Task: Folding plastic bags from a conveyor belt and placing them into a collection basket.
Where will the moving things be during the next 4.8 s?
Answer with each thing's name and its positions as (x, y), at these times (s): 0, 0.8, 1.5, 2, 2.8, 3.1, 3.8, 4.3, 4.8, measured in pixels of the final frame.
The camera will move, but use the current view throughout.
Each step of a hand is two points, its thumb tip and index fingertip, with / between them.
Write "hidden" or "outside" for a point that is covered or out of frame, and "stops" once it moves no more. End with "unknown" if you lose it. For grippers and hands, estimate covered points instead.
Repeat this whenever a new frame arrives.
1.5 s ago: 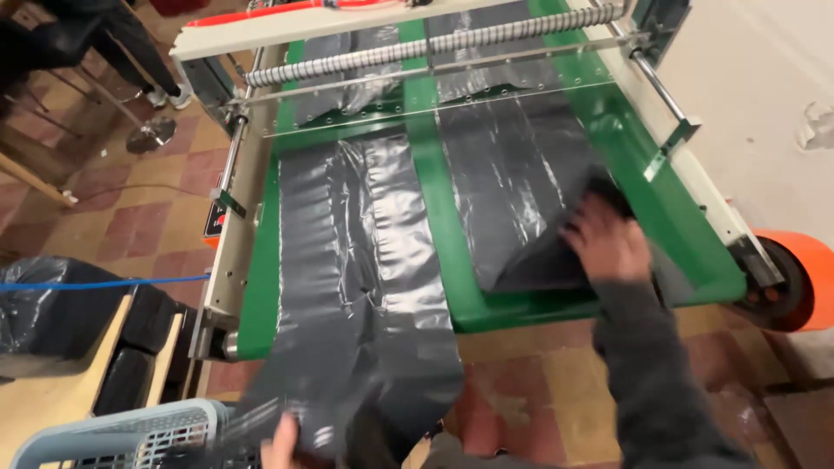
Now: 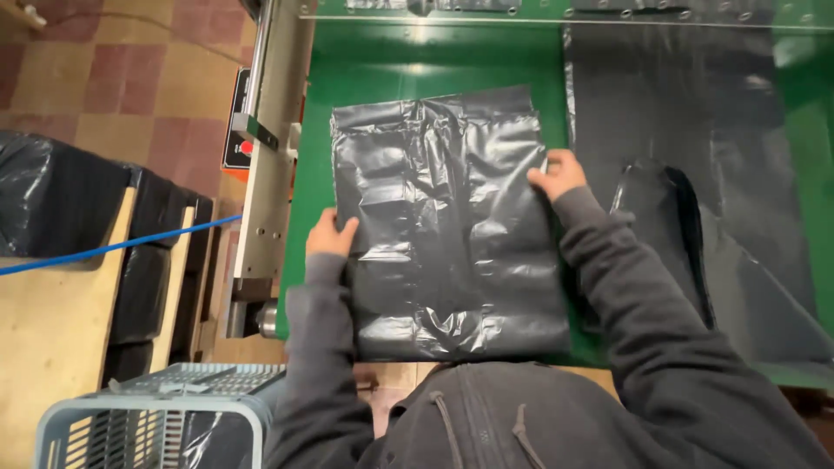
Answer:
black plastic bag: (446, 228) (449, 226) (454, 254) (414, 243) (434, 267) (442, 253) stops
black plastic bag: (691, 195) (691, 195) (691, 195) (691, 195) (691, 195) (666, 165) (753, 114) (667, 90) (688, 114)
left hand: (355, 222)/(341, 220) (398, 186)/(408, 186) (382, 221)/(359, 200) (398, 346)/(381, 303) (383, 265)/(370, 261) (546, 239)/(526, 222) (599, 211)/(591, 210) (563, 180)/(542, 187) (574, 224)/(558, 223)
right hand: (528, 177)/(546, 159) (502, 115)/(501, 96) (485, 275)/(485, 242) (436, 254)/(435, 220) (555, 300)/(563, 278) (689, 302)/(715, 256) outside (768, 55)/(761, 64) (789, 217)/(800, 197)

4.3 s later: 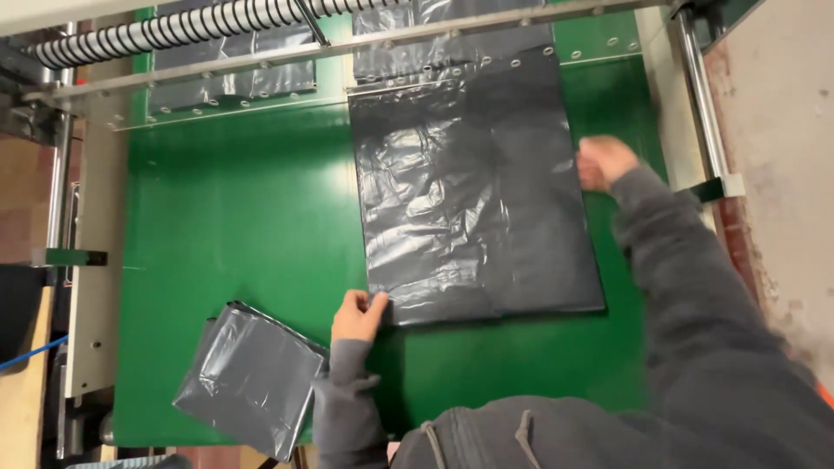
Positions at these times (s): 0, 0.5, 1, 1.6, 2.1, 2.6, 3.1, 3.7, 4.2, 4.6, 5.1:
black plastic bag: (472, 202) (477, 234) (483, 242) (492, 299) (505, 322) (548, 352) (561, 348) (478, 452) (330, 461) (327, 446) outside
left hand: (381, 300)/(368, 303) (396, 344)/(385, 340) (514, 277)/(498, 238) (356, 250)/(401, 253) (459, 388)/(457, 373) (525, 392)/(523, 382) (511, 314)/(489, 300) outside (261, 430)/(255, 422) (288, 409)/(263, 396) outside
right hand: (580, 149)/(582, 154) (610, 319)/(618, 298) (539, 161)/(543, 113) (591, 291)/(582, 285) (555, 368)/(537, 342) (561, 438)/(540, 410) (610, 383)/(602, 365) (553, 414)/(557, 370) (410, 438)/(415, 415) (393, 445)/(399, 417) outside/(294, 440)

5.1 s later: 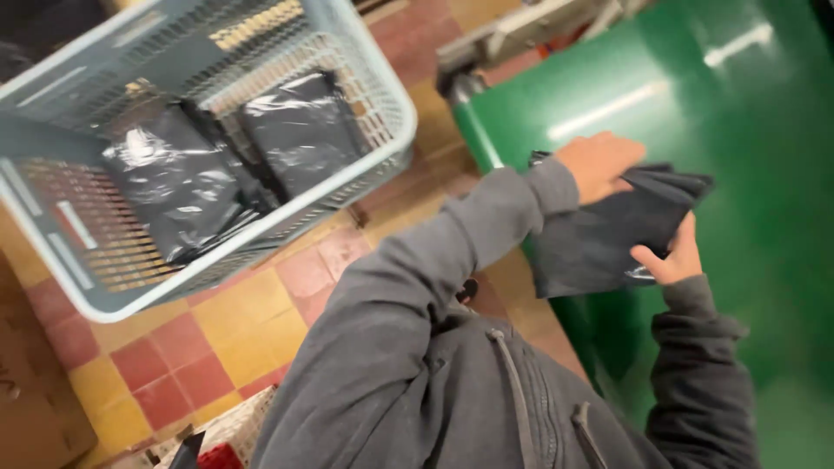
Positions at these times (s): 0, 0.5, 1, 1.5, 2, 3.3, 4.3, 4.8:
black plastic bag: (612, 228) (286, 94) (314, 110) stops
black plastic bag: hidden hidden (655, 129) (605, 186) (640, 222) (638, 182) (597, 203) (600, 240)
black plastic bag: hidden hidden (770, 342) (708, 402) (779, 404) (812, 408) stops
left hand: (624, 184)/(637, 149) (330, 262)/(334, 257) (454, 185)/(462, 193) (423, 215)/(433, 224) (649, 189)/(657, 193) (602, 199)/(624, 164) (606, 23)/(612, 62) (519, 219)/(524, 210)
right hand: (630, 250)/(673, 212) (318, 89)/(330, 68) (557, 364)/(531, 338) outside outside (689, 253)/(749, 246) (636, 300)/(641, 288) (551, 307)/(591, 284)

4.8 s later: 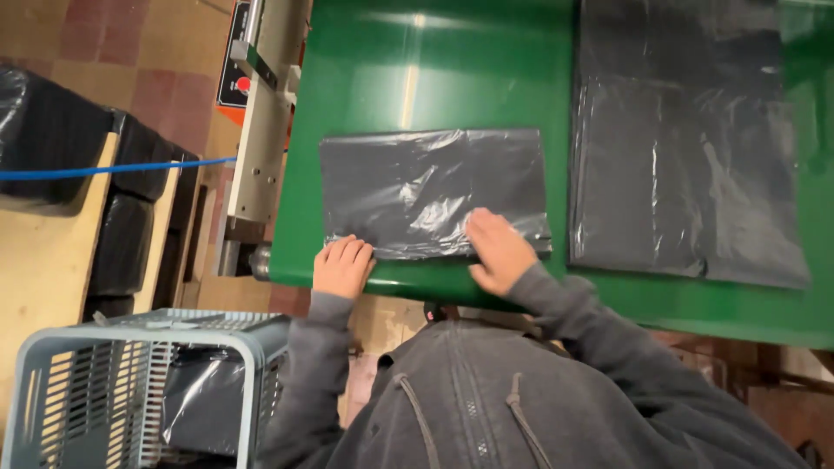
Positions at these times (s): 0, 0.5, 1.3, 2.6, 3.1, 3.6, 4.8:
black plastic bag: (433, 193) (448, 224) (408, 244) (408, 244) (408, 244) (408, 244) hidden
black plastic bag: (684, 143) (684, 143) (662, 158) (657, 135) (687, 177) (716, 202) (587, 187)
left hand: (376, 260)/(370, 252) (378, 212)/(402, 236) (539, 282)/(526, 277) (628, 102)/(631, 98) (610, 172)/(580, 153) (710, 248)/(678, 244) (556, 192)/(525, 191)
right hand: (469, 265)/(459, 226) (502, 254)/(497, 252) (742, 281)/(752, 261) (719, 45)/(732, 30) (773, 236)/(759, 215) (713, 286)/(693, 278) (636, 206)/(641, 189)

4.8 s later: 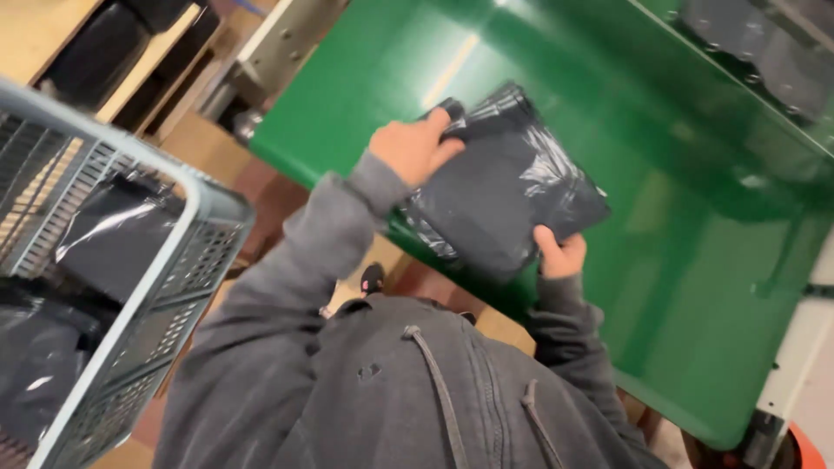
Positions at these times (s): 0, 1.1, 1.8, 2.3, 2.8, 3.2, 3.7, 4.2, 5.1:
black plastic bag: (502, 182) outside (82, 256) (101, 288) (5, 248) stops
black plastic bag: hidden hidden hidden hidden outside outside outside outside (384, 101)
left hand: (465, 154)/(441, 139) outside (22, 222)/outside (13, 235)/outside (187, 310)/(205, 306) (306, 269)/(310, 272) (290, 255)/(297, 260) (268, 260)/(284, 259) outside/(428, 0)
right hand: (536, 235)/(549, 224) outside (112, 305)/(124, 294) outside (347, 341)/(345, 334) (439, 341)/(443, 333) (455, 339)/(458, 334) (481, 368)/(477, 362) (575, 213)/(561, 205)

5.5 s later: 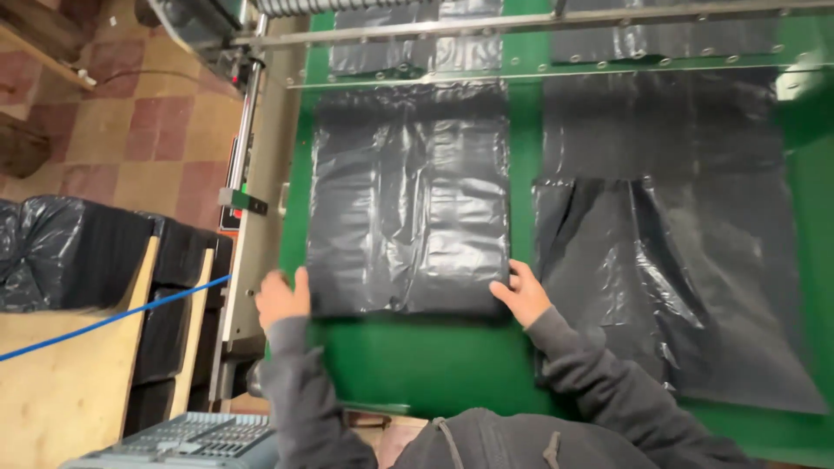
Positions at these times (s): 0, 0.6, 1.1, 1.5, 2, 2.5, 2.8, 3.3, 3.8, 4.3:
black plastic bag: (410, 202) (402, 236) (405, 255) (408, 290) (418, 289) (423, 299) (412, 315) (389, 299) stops
black plastic bag: (671, 241) (671, 241) (671, 241) (671, 241) (671, 241) (671, 241) (618, 229) (584, 228) (589, 228) (594, 223)
left hand: (306, 264)/(289, 268) (308, 333)/(290, 319) (417, 252)/(411, 222) (290, 211)/(333, 225) (340, 366)/(334, 338) (352, 282)/(369, 306) (369, 302)/(355, 289) (512, 305)/(489, 303) (533, 288)/(527, 286) (528, 210)/(519, 211)
right hand: (487, 286)/(501, 263) (486, 319)/(503, 281) (452, 156)/(465, 132) (478, 290)/(463, 274) (435, 346)/(423, 323) (464, 348)/(468, 352) (660, 317)/(673, 311) (706, 344)/(718, 353) (686, 227)/(687, 225) (707, 147)/(722, 136)

